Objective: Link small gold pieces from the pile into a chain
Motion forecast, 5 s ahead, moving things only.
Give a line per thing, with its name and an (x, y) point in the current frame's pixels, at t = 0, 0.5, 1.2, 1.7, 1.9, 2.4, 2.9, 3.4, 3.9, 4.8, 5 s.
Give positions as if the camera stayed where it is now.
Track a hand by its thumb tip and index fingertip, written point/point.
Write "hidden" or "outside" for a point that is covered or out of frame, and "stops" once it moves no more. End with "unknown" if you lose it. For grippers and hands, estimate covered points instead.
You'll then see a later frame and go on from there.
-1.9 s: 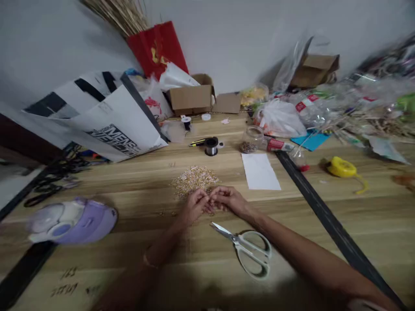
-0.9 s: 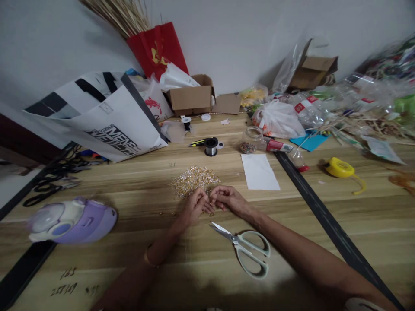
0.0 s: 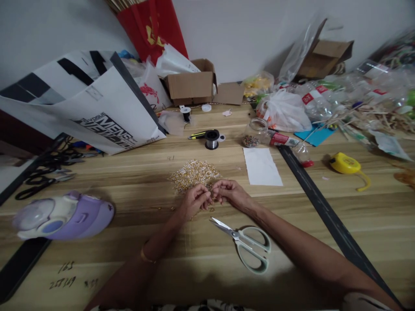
left hand: (213, 193)/(209, 197) (211, 197)/(207, 201) (200, 199)/(197, 203) (196, 202)/(191, 208) (194, 203)/(191, 209) (212, 211)/(210, 216) (212, 212)/(209, 216) (210, 211)/(207, 215) (207, 202)/(204, 203) (200, 193)/(198, 195) (204, 195)/(203, 198)

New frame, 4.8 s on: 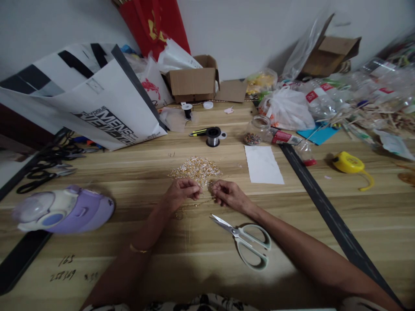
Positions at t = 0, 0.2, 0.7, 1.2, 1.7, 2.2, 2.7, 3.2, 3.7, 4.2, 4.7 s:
left hand: (200, 189)/(198, 191) (205, 192)/(204, 194) (209, 192)/(207, 195) (212, 193)/(209, 195) (215, 195)/(211, 196) (215, 198)/(210, 195) (215, 198)/(210, 195) (213, 195)/(211, 196) (208, 191)/(205, 193) (212, 192)/(208, 191) (213, 194)/(211, 191)

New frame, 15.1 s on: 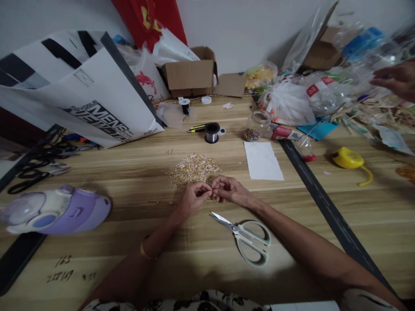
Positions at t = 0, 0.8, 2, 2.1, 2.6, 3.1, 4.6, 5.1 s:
left hand: (212, 193)/(212, 194) (212, 191)/(213, 195) (213, 189)/(213, 193) (213, 190)/(214, 194) (207, 190)/(206, 193) (207, 194)/(206, 200) (205, 195)/(213, 196) (210, 199)/(211, 204)

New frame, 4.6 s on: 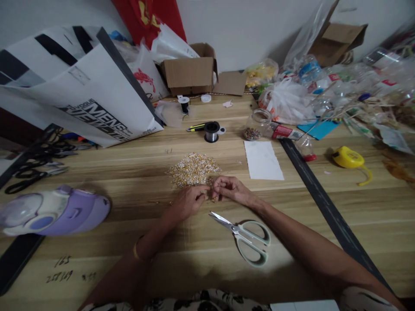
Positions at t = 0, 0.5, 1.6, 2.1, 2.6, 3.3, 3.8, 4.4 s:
left hand: (205, 196)/(213, 196) (210, 199)/(210, 204) (200, 182)/(202, 180) (206, 201)/(211, 202) (207, 195)/(209, 198) (209, 188)/(211, 191) (209, 188)/(207, 185) (214, 195)/(212, 196)
right hand: (215, 189)/(215, 193) (213, 192)/(214, 195) (216, 194)/(218, 196) (216, 194)/(218, 197) (215, 193)/(217, 196) (213, 198)/(213, 199) (212, 196)/(212, 197) (214, 194)/(213, 195)

